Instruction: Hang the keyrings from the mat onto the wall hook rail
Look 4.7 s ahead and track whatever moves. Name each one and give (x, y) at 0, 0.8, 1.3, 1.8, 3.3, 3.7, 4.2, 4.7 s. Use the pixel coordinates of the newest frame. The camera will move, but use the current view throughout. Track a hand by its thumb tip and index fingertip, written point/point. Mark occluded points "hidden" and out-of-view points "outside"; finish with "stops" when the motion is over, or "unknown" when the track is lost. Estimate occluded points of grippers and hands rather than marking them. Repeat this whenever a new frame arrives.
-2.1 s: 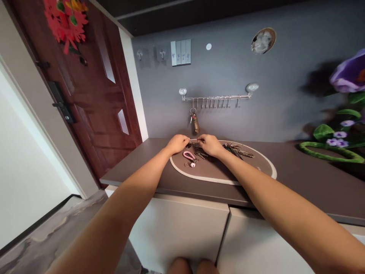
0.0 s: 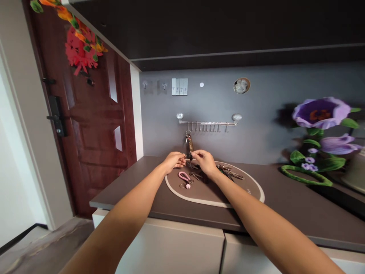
keyring with small black fob: (189, 159) (194, 136) stops
left hand: (186, 155)/(185, 157) (186, 158)/(186, 164) (186, 158)/(186, 163) (185, 159)/(186, 162) (184, 165)/(188, 165) (184, 165)/(184, 167) (187, 160)/(188, 162) (190, 156)/(189, 156)
right hand: (193, 153)/(191, 155) (196, 132)/(196, 134) (195, 128)/(194, 130) (194, 131)/(194, 132) (200, 159)/(198, 158) (197, 161)/(195, 160) (193, 164)/(191, 162) (191, 161)/(191, 160)

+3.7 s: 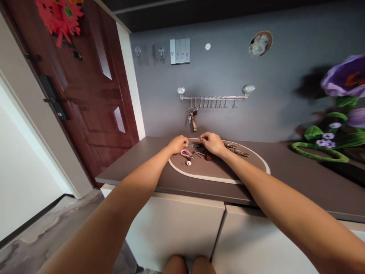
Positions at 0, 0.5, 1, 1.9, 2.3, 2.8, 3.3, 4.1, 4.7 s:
ring with single silver key: (191, 145) (192, 142) (193, 139) (197, 135) (201, 122) (200, 113) stops
left hand: (187, 145)/(188, 146) (191, 139)/(191, 141) (194, 135)/(192, 135) (193, 132)/(193, 133) (192, 138)/(193, 141) (193, 140)/(194, 144) (193, 140)/(194, 144) (192, 142)/(193, 144) (193, 144)/(193, 142)
right hand: (201, 140)/(199, 139) (197, 143)/(195, 141) (194, 139)/(194, 139) (199, 131)/(200, 133) (202, 118)/(203, 120) (204, 107)/(203, 107) (203, 108)/(203, 108) (203, 115)/(202, 113) (208, 128)/(209, 126)

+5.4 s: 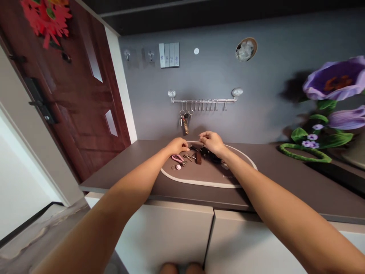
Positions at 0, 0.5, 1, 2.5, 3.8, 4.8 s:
keyring with black-headed key: (192, 148) (192, 148) hidden (194, 138) (197, 119) (194, 116)
right hand: (201, 138)/(199, 137) (199, 139)/(197, 138) (199, 138)/(198, 138) (196, 136)/(197, 137) (200, 117)/(201, 117) (197, 113)/(197, 112)

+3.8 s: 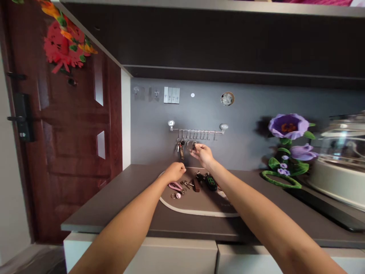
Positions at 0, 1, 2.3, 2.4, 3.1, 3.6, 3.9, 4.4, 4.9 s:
bunch of silver keys: (188, 184) (188, 184) (188, 184) (188, 184) (188, 184) (186, 183) (186, 180) (187, 176) (187, 174)
left hand: (185, 170)/(185, 173) (185, 172)/(184, 175) (186, 179)/(184, 179) (186, 180)/(184, 179) (183, 185)/(183, 182) (183, 179)/(183, 179) (183, 175)/(183, 177) (186, 168)/(186, 169) (187, 166)/(186, 166)
right hand: (195, 145)/(196, 146) (192, 141)/(192, 140) (194, 153)/(193, 151) (194, 156)/(193, 154) (195, 170)/(193, 168) (194, 171)/(191, 170) (193, 172)/(190, 170) (190, 170)/(188, 169) (189, 168)/(188, 170)

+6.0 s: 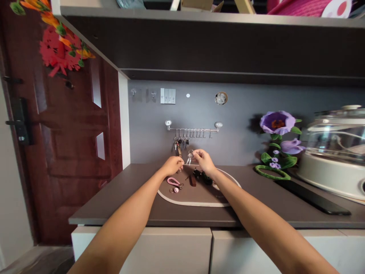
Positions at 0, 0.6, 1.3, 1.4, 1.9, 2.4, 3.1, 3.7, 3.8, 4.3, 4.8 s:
bunch of silver keys: (190, 158) (189, 140) (188, 142) (188, 143) (190, 144) stops
keyring with pink loop strap: (175, 183) (175, 183) (175, 183) (175, 183) (175, 183) (175, 183) (173, 183) (177, 178) (177, 176) (174, 165) (176, 164)
left hand: (185, 163)/(185, 166) (183, 171)/(184, 174) (183, 171)/(184, 174) (183, 171)/(184, 174) (184, 171)/(183, 174) (184, 164)/(183, 166) (176, 180)/(177, 178) (176, 171)/(173, 174) (176, 169)/(173, 172) (171, 159)/(173, 161) (172, 159)/(175, 161)
right hand: (193, 152)/(193, 154) (194, 137)/(193, 137) (192, 139)/(191, 139) (192, 139)/(191, 140) (193, 140)/(192, 142) (192, 146)/(192, 144) (188, 169)/(185, 168) (187, 171)/(183, 170) (187, 171)/(183, 170) (186, 165)/(184, 163) (183, 166)/(183, 166)

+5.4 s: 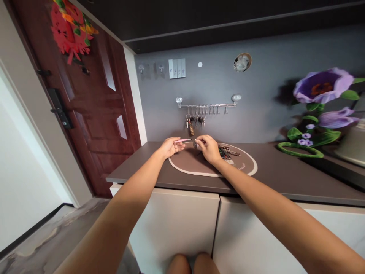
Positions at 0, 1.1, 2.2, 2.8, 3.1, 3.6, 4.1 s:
keyring with pink loop strap: (187, 141) (194, 150) (204, 125) (203, 122) (203, 123) (203, 125) (204, 126)
left hand: (180, 138)/(181, 139) (197, 139)/(198, 140) (200, 128)/(201, 129) (196, 134)/(198, 136) stops
right hand: (197, 140)/(196, 142) (200, 136)/(199, 137) (210, 115)/(210, 118) (210, 114)/(210, 115) (209, 116)/(210, 116) (208, 120)/(209, 119) (209, 122)/(210, 120)

